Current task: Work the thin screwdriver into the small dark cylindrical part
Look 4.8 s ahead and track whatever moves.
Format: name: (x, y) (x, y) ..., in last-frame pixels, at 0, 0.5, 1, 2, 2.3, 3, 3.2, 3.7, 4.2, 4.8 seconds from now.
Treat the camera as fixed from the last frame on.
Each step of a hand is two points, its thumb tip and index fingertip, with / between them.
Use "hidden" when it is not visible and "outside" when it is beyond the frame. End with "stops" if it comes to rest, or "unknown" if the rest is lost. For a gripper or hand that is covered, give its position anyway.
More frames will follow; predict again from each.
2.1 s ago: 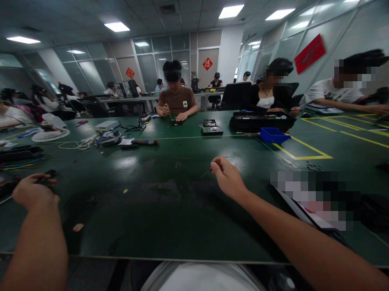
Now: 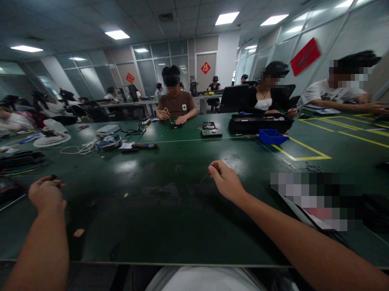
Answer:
thin screwdriver with red handle: (207, 175) (207, 175) (207, 174) (210, 167) stops
small dark cylindrical part: hidden hidden (83, 171) (191, 175) stops
right hand: (210, 167)/(209, 170) (210, 167)/(209, 170) (210, 167)/(209, 170) (216, 161)/(213, 161) (216, 162)/(213, 163) (213, 163)/(213, 165) (214, 162)/(211, 167) (219, 158)/(217, 162) (215, 163)/(213, 165) (217, 161)/(215, 164)

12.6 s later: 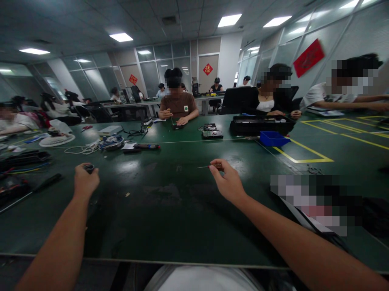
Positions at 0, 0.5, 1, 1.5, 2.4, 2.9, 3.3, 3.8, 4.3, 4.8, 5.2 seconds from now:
small dark cylindrical part: hidden (81, 173) (81, 172) (83, 172) (83, 174) (87, 173) (90, 172) (151, 161) (189, 175) stops

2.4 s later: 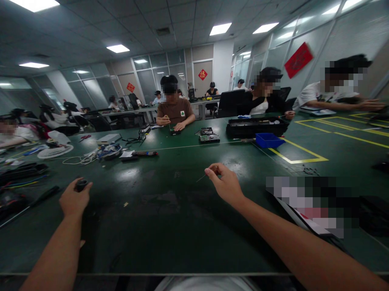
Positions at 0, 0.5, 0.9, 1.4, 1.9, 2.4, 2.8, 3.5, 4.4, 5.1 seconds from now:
small dark cylindrical part: (81, 185) (85, 184) (88, 183) (149, 169) (187, 182) stops
left hand: (92, 182)/(83, 179) (96, 180)/(88, 178) (99, 180)/(90, 177) (156, 173)/(155, 166) (191, 187)/(193, 179) stops
right hand: (206, 169)/(208, 172) (206, 169)/(208, 174) (206, 170)/(207, 175) (207, 172)/(205, 173) (207, 171)/(206, 171) (205, 175)/(204, 175) (209, 171)/(205, 168) (214, 164)/(212, 170) (207, 171)/(206, 173) (206, 171)/(205, 174)

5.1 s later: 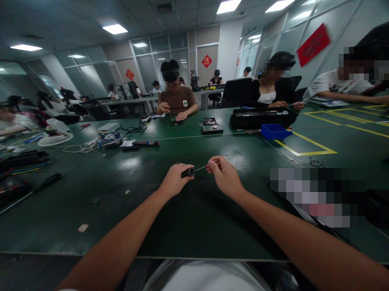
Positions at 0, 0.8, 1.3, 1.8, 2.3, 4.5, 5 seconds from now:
small dark cylindrical part: (188, 172) (189, 175) (178, 164) (194, 179) (193, 176) (54, 186) (55, 186)
left hand: (193, 178)/(195, 168) (192, 181)/(195, 171) (183, 164)/(182, 158) (198, 182)/(196, 178) (198, 176)/(196, 178) (57, 185)/(54, 182) unknown

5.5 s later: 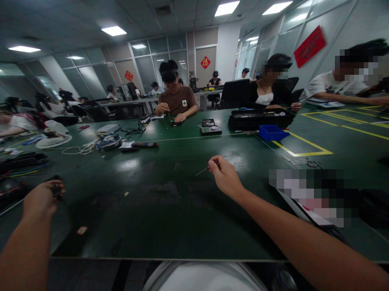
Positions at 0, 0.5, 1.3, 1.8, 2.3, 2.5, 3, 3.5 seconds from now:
small dark cylindrical part: (57, 188) (85, 174) (188, 170) stops
left hand: (59, 186)/(59, 182) (87, 173)/(89, 167) (190, 177)/(191, 164) (193, 176)/(195, 166) stops

